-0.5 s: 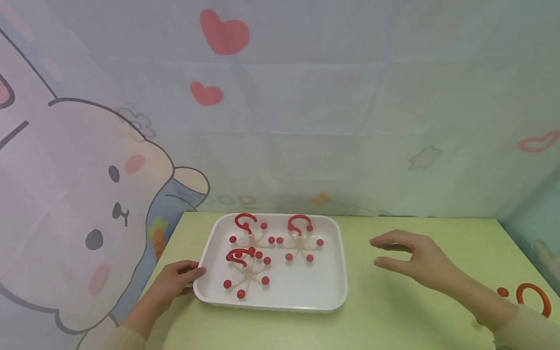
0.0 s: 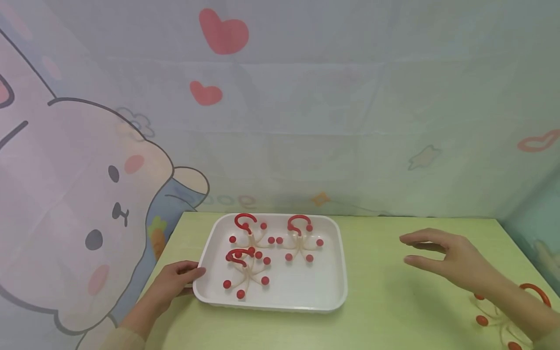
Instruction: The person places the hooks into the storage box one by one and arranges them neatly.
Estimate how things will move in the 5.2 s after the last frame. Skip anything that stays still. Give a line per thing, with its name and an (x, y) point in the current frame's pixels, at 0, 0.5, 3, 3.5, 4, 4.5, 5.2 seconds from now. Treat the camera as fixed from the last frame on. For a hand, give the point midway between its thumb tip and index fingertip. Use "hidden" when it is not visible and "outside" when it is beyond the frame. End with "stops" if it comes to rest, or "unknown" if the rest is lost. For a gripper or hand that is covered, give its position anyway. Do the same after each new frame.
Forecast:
cream six-arm hanger with red hook and tips: (510, 318) (510, 318) hidden hidden hidden (455, 270) (404, 255)
right hand: (394, 245) (424, 247) unknown

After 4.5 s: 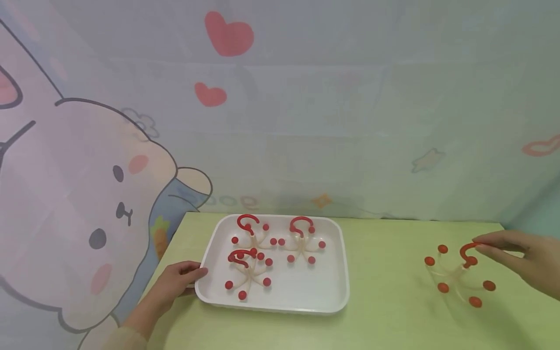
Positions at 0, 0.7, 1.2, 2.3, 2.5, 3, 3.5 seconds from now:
cream six-arm hanger with red hook and tips: (458, 273) (408, 257) (372, 253) (311, 267) (307, 269) (304, 275) (304, 278)
right hand: (462, 241) (408, 228) (370, 225) (305, 241) (300, 245) (297, 250) (296, 253)

